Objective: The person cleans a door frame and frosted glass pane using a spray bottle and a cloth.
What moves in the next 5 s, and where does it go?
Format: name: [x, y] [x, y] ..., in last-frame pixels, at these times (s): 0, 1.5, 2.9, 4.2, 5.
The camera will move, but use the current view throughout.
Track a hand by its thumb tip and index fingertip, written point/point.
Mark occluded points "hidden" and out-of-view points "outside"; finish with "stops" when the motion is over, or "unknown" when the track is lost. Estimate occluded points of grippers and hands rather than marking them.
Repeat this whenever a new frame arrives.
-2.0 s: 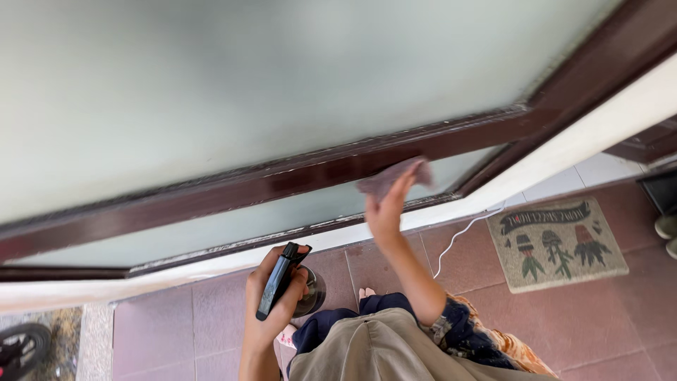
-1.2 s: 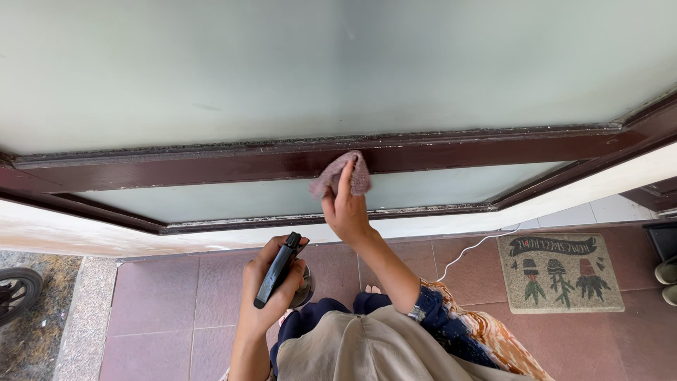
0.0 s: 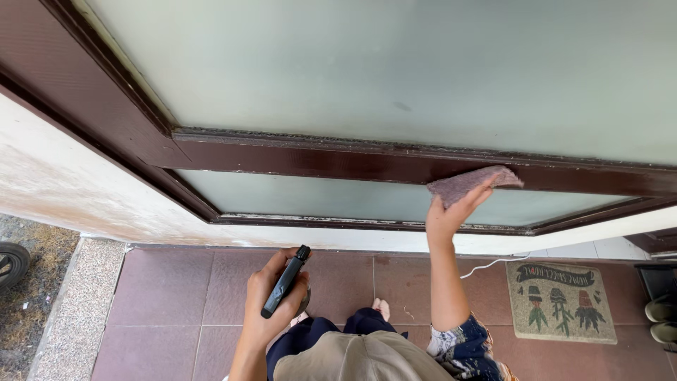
dark spray bottle with black trigger: [289, 284] [200, 308] [132, 287] [74, 296] [61, 291]
mauve cleaning cloth: [472, 183] [292, 184] [232, 174] [234, 172] [219, 166]
left hand: [303, 277]/[305, 254] [216, 298]/[220, 274] [148, 282]/[159, 258] [95, 285]/[104, 263] [79, 283]/[91, 258]
right hand: [442, 193]/[496, 175] [291, 189]/[300, 164] [225, 181]/[230, 162] [233, 179]/[230, 160] [200, 175]/[196, 157]

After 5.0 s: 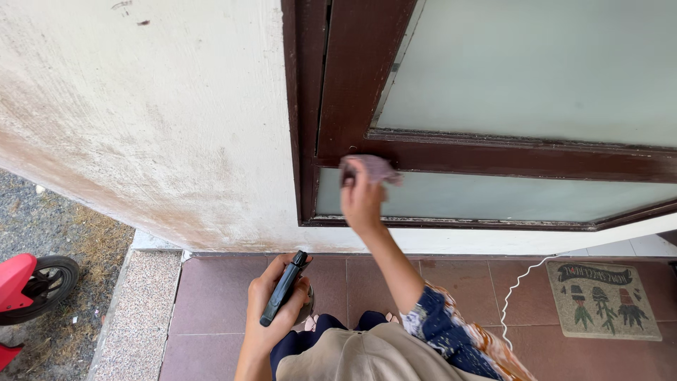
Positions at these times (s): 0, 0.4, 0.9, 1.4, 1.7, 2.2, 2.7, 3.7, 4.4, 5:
dark spray bottle with black trigger: [289, 291] [285, 290] [283, 290] [291, 288] [310, 276] [348, 259] [391, 245] [497, 243] [487, 253] [457, 240]
mauve cleaning cloth: [369, 170] [414, 167] [327, 148] [498, 173] [386, 159] [516, 170] [522, 160] [625, 182] [630, 177] [585, 168]
left hand: [303, 283]/[307, 260] [299, 281]/[303, 257] [298, 280]/[302, 258] [305, 281]/[312, 259] [324, 268]/[331, 245] [361, 255]/[369, 234] [405, 240]/[410, 221] [511, 239]/[511, 224] [499, 250]/[501, 233] [471, 240]/[474, 224]
right hand: [348, 179]/[348, 162] [411, 171]/[422, 153] [324, 154]/[331, 132] [503, 160]/[522, 159] [377, 164]/[391, 147] [511, 167]/[533, 157] [517, 158]/[535, 148] [623, 177]/[646, 172] [619, 175]/[646, 167] [593, 166]/[617, 156]

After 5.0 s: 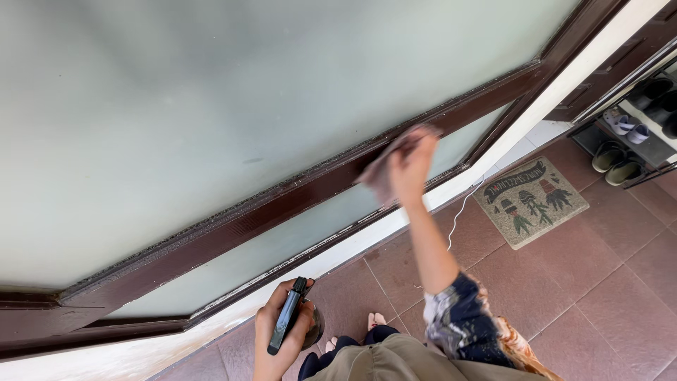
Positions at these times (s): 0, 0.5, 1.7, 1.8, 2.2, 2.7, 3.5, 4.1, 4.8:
dark spray bottle with black trigger: [294, 317] [333, 295] [454, 259] [457, 256] [460, 260] [468, 249] [478, 200] [478, 127] [467, 137]
mauve cleaning cloth: [396, 159] [345, 185] [506, 117] [475, 131] [513, 111] [460, 121] [531, 27] outside outside
left hand: [308, 308]/[308, 287] [343, 282]/[343, 261] [461, 246]/[455, 231] [465, 244]/[459, 228] [466, 248]/[459, 232] [477, 240]/[471, 223] [492, 190]/[482, 179] [482, 112]/[487, 93] [469, 125]/[470, 104]
right hand: [402, 153]/[411, 138] [352, 186]/[356, 168] [503, 116]/[517, 97] [471, 133]/[485, 112] [516, 102]/[533, 83] [439, 152]/[439, 123] [514, 53]/[483, 47] [516, 0]/outside [473, 41]/[444, 16]

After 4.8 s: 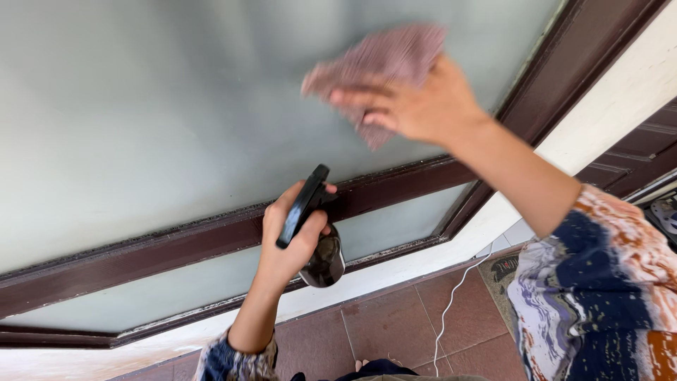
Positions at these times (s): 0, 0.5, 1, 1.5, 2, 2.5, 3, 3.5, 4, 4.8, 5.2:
dark spray bottle with black trigger: [313, 228] [274, 294] [256, 301] [212, 308] [180, 310] [166, 312] [161, 317] [162, 326] [109, 367] outside outside
mauve cleaning cloth: [376, 72] [390, 140] [432, 32] [297, 79] [362, 127] [263, 72] [253, 167] [341, 88] [122, 155] [67, 163] [182, 115]
left hand: [316, 214]/[329, 190] [278, 277]/[288, 251] [262, 289]/[271, 259] [220, 294]/[229, 263] [190, 300]/[204, 270] [178, 300]/[188, 270] [174, 304]/[183, 275] [167, 306]/[180, 288] [113, 346]/[122, 316] outside/[57, 361] outside/[44, 370]
right hand: [381, 116]/[350, 85] [380, 183]/[374, 152] [390, 74]/[424, 1] [287, 138]/[257, 96] [335, 174]/[321, 135] [265, 108]/[229, 48] [257, 194]/[216, 191] [306, 144]/[300, 98] [145, 205]/[70, 191] [100, 211]/[23, 195] [183, 181]/[136, 131]

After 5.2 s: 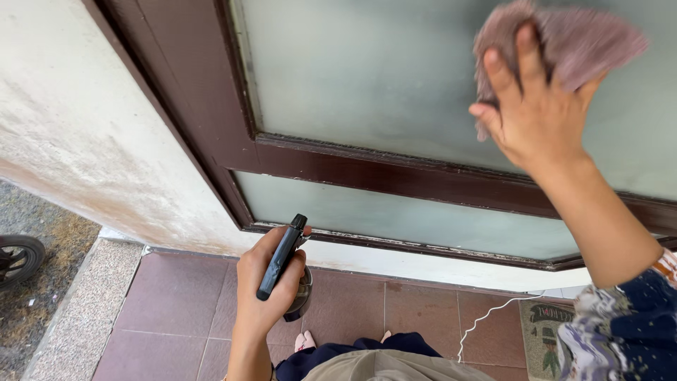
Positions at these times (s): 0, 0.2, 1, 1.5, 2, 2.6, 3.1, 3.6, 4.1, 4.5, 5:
dark spray bottle with black trigger: [287, 269] [289, 278] [328, 254] [293, 212] [219, 202] [189, 201] [175, 200] [179, 209] [211, 165] [232, 125] [293, 121]
mauve cleaning cloth: [550, 53] [442, 118] [520, 92] [427, 23] [360, 116] [413, 55] outside [322, 13] outside outside outside
left hand: [295, 255]/[304, 231] [299, 263]/[305, 238] [337, 234]/[343, 215] [299, 193]/[307, 180] [229, 185]/[241, 168] [198, 184]/[214, 167] [185, 187]/[203, 170] [191, 194]/[211, 181] [228, 147]/[238, 126] [244, 97]/[261, 75] [307, 85]/[321, 75]
right hand: [467, 116]/[484, 51] [410, 174]/[396, 132] [467, 156]/[461, 108] [391, 100]/[376, 46] [347, 168]/[332, 128] [362, 118]/[359, 62] [337, 34]/outside [298, 88]/[269, 27] [349, 48]/outside [311, 56]/outside [437, 78]/[441, 12]

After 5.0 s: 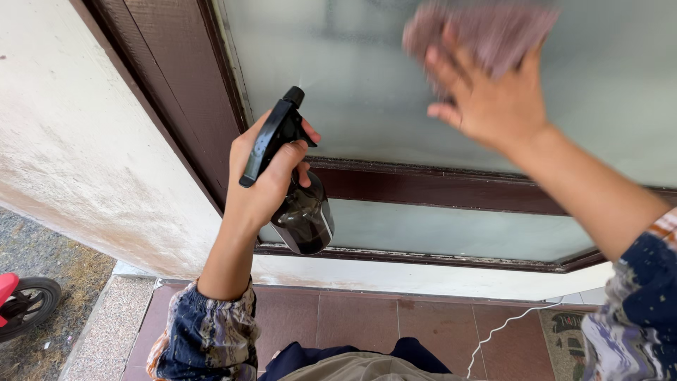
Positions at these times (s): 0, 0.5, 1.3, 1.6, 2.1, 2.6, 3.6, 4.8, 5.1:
dark spray bottle with black trigger: [290, 175] [285, 181] [203, 219] [180, 248] [129, 250] [89, 242] [196, 232] [391, 226] [376, 235]
mauve cleaning cloth: [479, 40] [439, 35] [364, 26] [474, 127] [342, 143] [220, 148] [396, 128] [444, 150] [477, 68]
left hand: [300, 143]/[313, 132] [298, 152]/[313, 140] [214, 196]/[231, 180] [190, 223]/[206, 208] [141, 224]/[159, 208] [103, 221]/[122, 205] [208, 211]/[223, 195] [401, 207]/[412, 195] [385, 215]/[394, 203]

